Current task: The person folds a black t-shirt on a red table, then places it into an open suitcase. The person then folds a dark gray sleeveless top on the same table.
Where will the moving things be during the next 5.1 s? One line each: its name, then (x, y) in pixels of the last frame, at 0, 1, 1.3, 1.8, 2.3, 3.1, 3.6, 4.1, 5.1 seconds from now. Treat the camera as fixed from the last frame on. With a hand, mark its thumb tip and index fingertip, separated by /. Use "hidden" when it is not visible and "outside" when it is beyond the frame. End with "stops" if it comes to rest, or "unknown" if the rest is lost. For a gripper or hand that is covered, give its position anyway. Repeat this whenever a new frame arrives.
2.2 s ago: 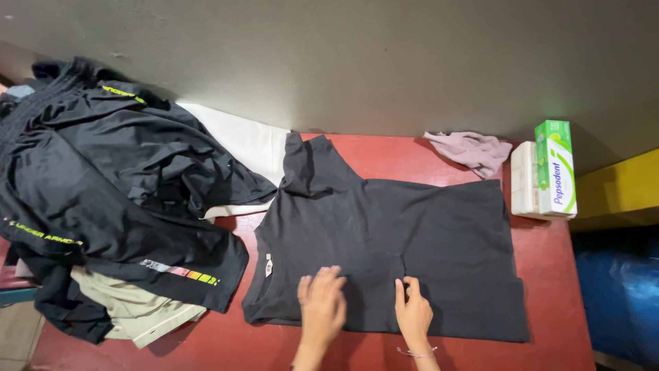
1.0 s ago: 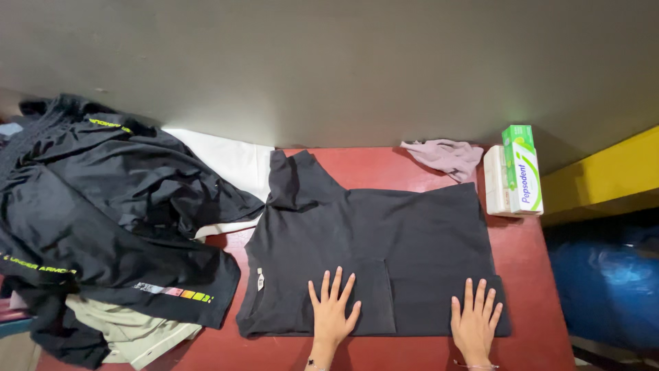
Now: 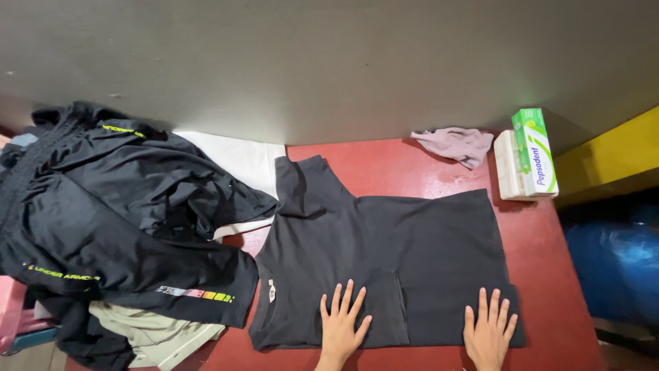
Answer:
black t-shirt: (383, 268) (382, 274) (383, 275) (389, 272) (389, 267) (391, 293) stops
left hand: (369, 316)/(362, 289) (337, 297)/(324, 273) (324, 284)/(313, 267) (304, 258)/(279, 248) (296, 219)/(268, 210) (279, 300)/(279, 279) (281, 319)/(280, 296) (291, 322)/(287, 301) (295, 338)/(296, 324)
right hand: (468, 309)/(485, 288) (421, 298)/(425, 276) (429, 276)/(434, 259) (473, 245)/(480, 229) (468, 226)/(455, 199) (479, 271)/(474, 260) (496, 288)/(492, 275) stops

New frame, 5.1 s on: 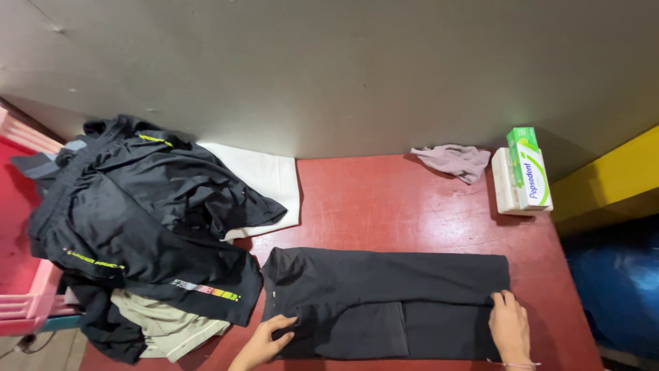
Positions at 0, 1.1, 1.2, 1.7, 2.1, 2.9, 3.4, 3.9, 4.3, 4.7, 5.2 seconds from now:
left hand: (292, 339)/(294, 327) (277, 288)/(271, 288) (277, 286)/(268, 283) (283, 271)/(273, 263) (276, 271)/(267, 256) (355, 297)/(349, 273) (354, 297)/(348, 272) (356, 295)/(352, 270) (351, 289)/(347, 269) (304, 281)/(292, 263) (286, 281)/(280, 265)
right hand: (496, 307)/(495, 295) (499, 307)/(499, 297) (499, 308)/(499, 298) (503, 320)/(496, 289) (492, 321)/(490, 281) (467, 297)/(489, 278) (379, 297)/(382, 273) (460, 303)/(483, 282) (458, 302)/(483, 280) (457, 298)/(481, 283) (491, 297)/(519, 299)

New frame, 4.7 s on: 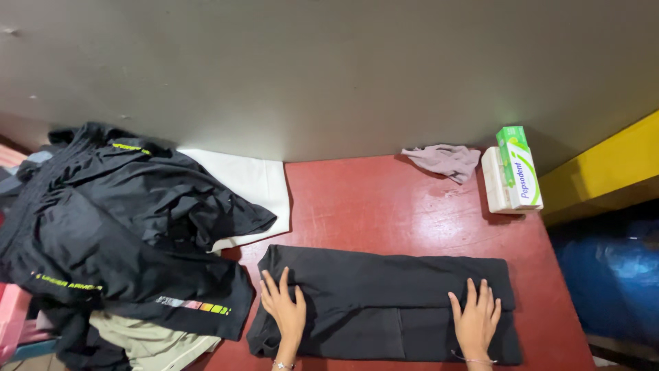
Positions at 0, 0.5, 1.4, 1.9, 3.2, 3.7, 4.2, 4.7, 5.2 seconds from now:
black t-shirt: (385, 306) (385, 300) (387, 310) (387, 310) (385, 310) (383, 305) (368, 296) (362, 292) (381, 301)
left hand: (297, 287)/(284, 270) (278, 288)/(271, 272) (270, 314)/(275, 295) (352, 284)/(347, 263) (292, 285)/(285, 264) (264, 315)/(260, 302) (255, 341)/(255, 331) (269, 325)/(263, 304) (305, 300)/(301, 276)
right hand: (451, 296)/(473, 280) (484, 293)/(510, 294) (493, 305)/(503, 285) (413, 294)/(411, 270) (450, 292)/(469, 268) (355, 304)/(349, 282) (295, 361)/(286, 357) (336, 285)/(341, 282) (384, 285)/(388, 278)

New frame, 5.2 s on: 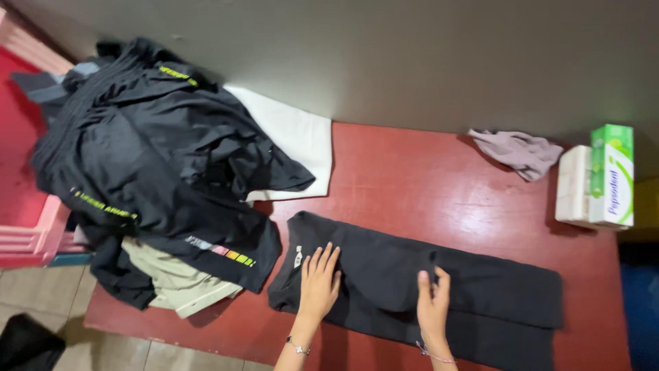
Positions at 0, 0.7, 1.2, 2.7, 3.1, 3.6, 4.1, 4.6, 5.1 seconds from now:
black t-shirt: (417, 292) (418, 300) (417, 300) (416, 300) (418, 286) (423, 262) (422, 252) (421, 255) (404, 231)
left hand: (336, 273)/(336, 249) (341, 263)/(328, 242) (341, 264)/(326, 241) (344, 266)/(334, 242) (344, 271)/(328, 248) (351, 280)/(329, 264) (375, 277)/(371, 249) (372, 279)/(369, 253) (370, 283)/(358, 258)
right hand: (423, 275)/(427, 269) (430, 282)/(430, 287) (434, 282)/(437, 285) (441, 307)/(472, 296) (440, 283)/(469, 266) (442, 251)/(461, 222) (438, 243)/(448, 210) (430, 242)/(450, 226) (401, 233)/(413, 200)

